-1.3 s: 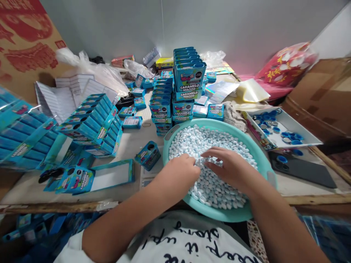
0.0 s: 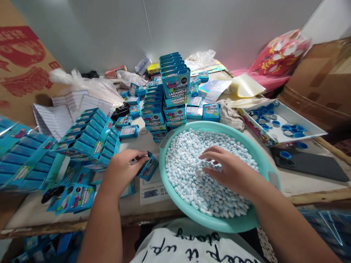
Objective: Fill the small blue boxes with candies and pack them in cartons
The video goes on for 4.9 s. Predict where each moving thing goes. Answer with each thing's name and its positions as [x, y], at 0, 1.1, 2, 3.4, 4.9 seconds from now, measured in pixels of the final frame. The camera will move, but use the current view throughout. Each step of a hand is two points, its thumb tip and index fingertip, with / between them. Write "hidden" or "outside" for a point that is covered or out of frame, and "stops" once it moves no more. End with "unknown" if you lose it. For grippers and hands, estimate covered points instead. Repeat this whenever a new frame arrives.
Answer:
small blue candy box: [148, 167] [148, 167] [148, 167] [148, 167] [82, 193]
left hand: [148, 157]/[148, 154] [187, 174]/[193, 172] [148, 157]/[148, 154] [194, 181]/[197, 166] [78, 186]/[66, 184]

